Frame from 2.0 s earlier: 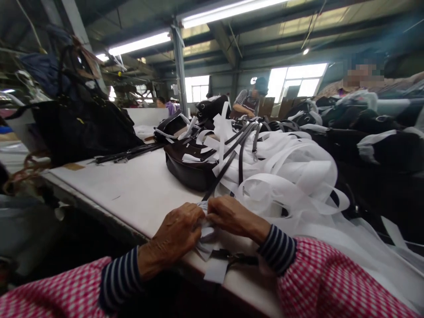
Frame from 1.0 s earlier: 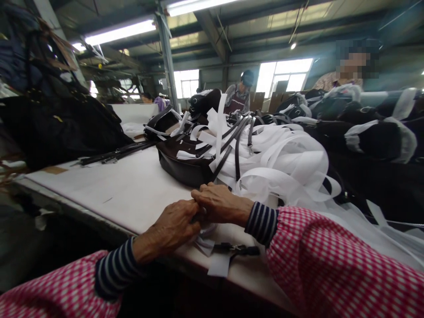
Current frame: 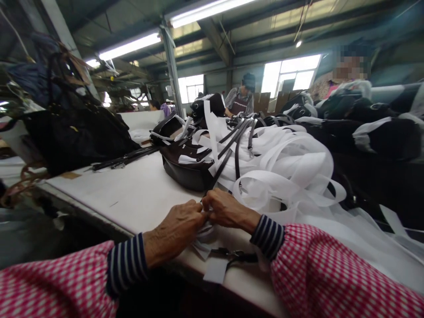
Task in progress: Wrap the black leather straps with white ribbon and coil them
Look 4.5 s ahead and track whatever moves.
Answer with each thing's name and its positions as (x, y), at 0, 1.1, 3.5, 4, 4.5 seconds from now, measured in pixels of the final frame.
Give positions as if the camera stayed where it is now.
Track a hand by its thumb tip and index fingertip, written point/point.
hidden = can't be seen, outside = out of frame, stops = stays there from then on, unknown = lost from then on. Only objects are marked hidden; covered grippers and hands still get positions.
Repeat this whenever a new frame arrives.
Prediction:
coiled strap wrapped in white ribbon: (205, 230) (199, 221) hidden outside outside
left hand: (196, 220)/(201, 227) (194, 235)/(202, 211) unknown
right hand: (211, 214)/(206, 213) (214, 211)/(206, 202) unknown

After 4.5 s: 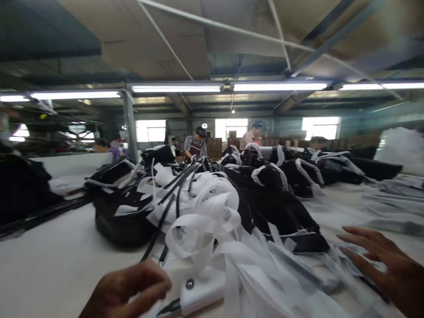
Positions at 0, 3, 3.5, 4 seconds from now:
black leather strap with buckle: hidden (181, 251) (144, 221) (161, 215)
white ribbon sleeve: hidden hidden (68, 138) (50, 209)
right hand: (345, 252)/(334, 239) (160, 233)/(166, 221) (113, 200)/(128, 189) (135, 195)/(137, 201)

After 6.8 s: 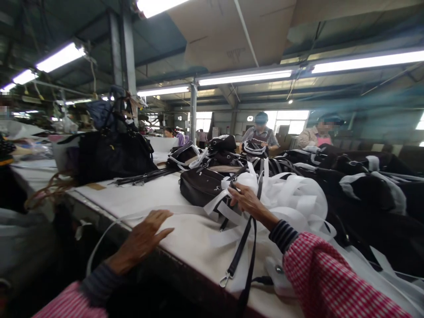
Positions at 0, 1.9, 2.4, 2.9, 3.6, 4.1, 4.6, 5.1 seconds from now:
black leather strap with buckle: (253, 238) (271, 261) (264, 245) (281, 251) (311, 248) (327, 252) (312, 247) (318, 228)
white ribbon sleeve: (156, 212) hidden hidden outside (243, 292) (246, 285) (242, 299) (237, 300)

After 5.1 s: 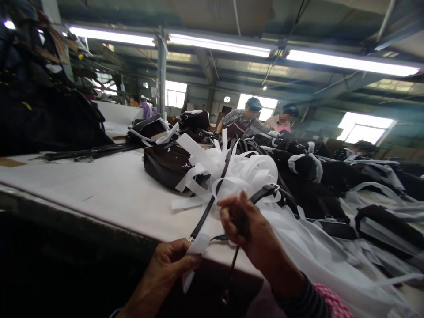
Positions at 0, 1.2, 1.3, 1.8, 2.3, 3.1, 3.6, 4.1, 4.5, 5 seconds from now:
black leather strap with buckle: (266, 191) (250, 179) (256, 174) (246, 184) (249, 187) (252, 195) (241, 221) (245, 221) (239, 228) (236, 221)
white ribbon sleeve: (195, 256) (203, 275) (202, 273) (204, 260) (198, 260) (197, 254) (193, 254) (211, 261) (206, 263) (207, 252)
left hand: (203, 254)/(196, 265) (208, 278)/(205, 291) (208, 276)/(204, 289) (208, 259)/(210, 267) (207, 260)/(210, 262) (210, 252)/(210, 253) (205, 258)/(206, 258) (226, 257)/(229, 256) (228, 253)/(227, 257) (225, 254)/(223, 256)
right hand: (240, 190)/(222, 204) (262, 136)/(233, 166) (264, 136)/(235, 166) (249, 153)/(226, 173) (248, 163)/(232, 178) (219, 206)/(196, 220) (256, 213)/(241, 223) (251, 209)/(254, 229) (245, 222)/(241, 233) (242, 214)/(237, 221)

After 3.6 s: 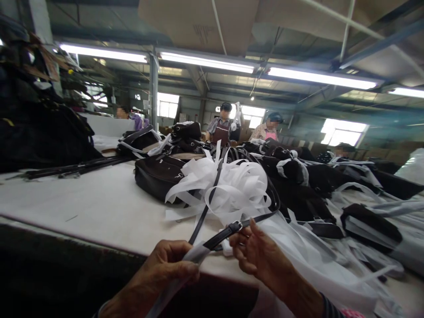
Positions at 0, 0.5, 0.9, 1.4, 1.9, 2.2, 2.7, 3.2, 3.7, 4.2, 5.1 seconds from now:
black leather strap with buckle: (232, 229) (235, 229) (230, 236) (226, 230) (242, 254) (236, 261) (227, 238) (228, 234) (231, 245) (228, 242) (238, 238)
white ribbon sleeve: (185, 268) (203, 273) (198, 275) (200, 264) (200, 280) (203, 282) (208, 258) (210, 256) (204, 270) (210, 260) (214, 282)
left hand: (198, 271)/(199, 271) (218, 267)/(221, 266) (219, 262)/(220, 267) (217, 264)/(216, 267) (215, 282)/(221, 281) (217, 286)/(226, 284) (221, 264)/(222, 264) (222, 263)/(220, 263) (221, 268)/(225, 267) (226, 274)/(229, 256) (222, 268)/(240, 276)
right hand: (245, 219)/(233, 231) (239, 216)/(243, 236) (234, 230)/(231, 241) (231, 222)/(227, 229) (251, 251)/(243, 250) (241, 261)/(234, 261) (229, 237)/(231, 250) (230, 233)/(230, 246) (236, 244)/(233, 246) (230, 240)/(229, 246) (239, 242)/(233, 239)

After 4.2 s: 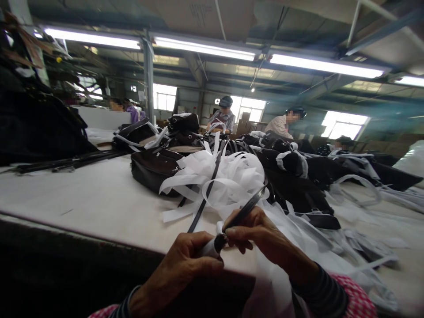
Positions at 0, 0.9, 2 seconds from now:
black leather strap with buckle: (225, 235) (235, 231) (233, 228)
white ribbon sleeve: (207, 253) (210, 275) (208, 259)
left hand: (223, 267)/(226, 248) (219, 261)/(237, 268) (226, 253)/(228, 266)
right hand: (227, 233)/(226, 238) (236, 235)/(230, 232) (246, 202)/(234, 212)

